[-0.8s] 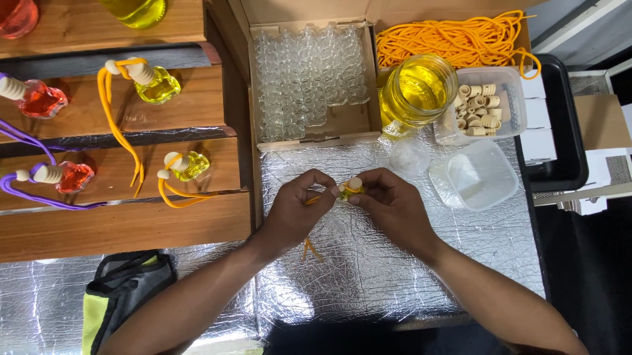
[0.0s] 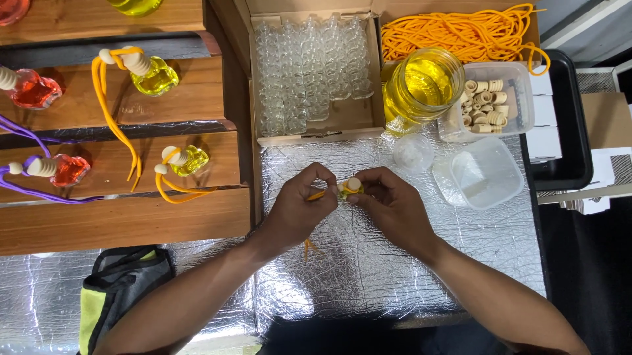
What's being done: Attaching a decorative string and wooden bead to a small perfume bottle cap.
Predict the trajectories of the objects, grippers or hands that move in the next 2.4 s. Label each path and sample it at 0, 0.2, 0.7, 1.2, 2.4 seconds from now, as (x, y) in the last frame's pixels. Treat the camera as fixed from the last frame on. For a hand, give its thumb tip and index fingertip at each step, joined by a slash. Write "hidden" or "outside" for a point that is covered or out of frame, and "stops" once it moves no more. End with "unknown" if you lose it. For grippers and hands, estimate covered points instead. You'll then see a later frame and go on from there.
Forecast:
small yellow perfume bottle with wooden cap and orange string: (351, 188) (351, 188) (351, 179) (352, 180) (343, 173)
left hand: (334, 191)/(337, 191) (336, 191)/(336, 190) (331, 185)/(337, 186) (302, 192)/(314, 186) (330, 208)/(334, 177)

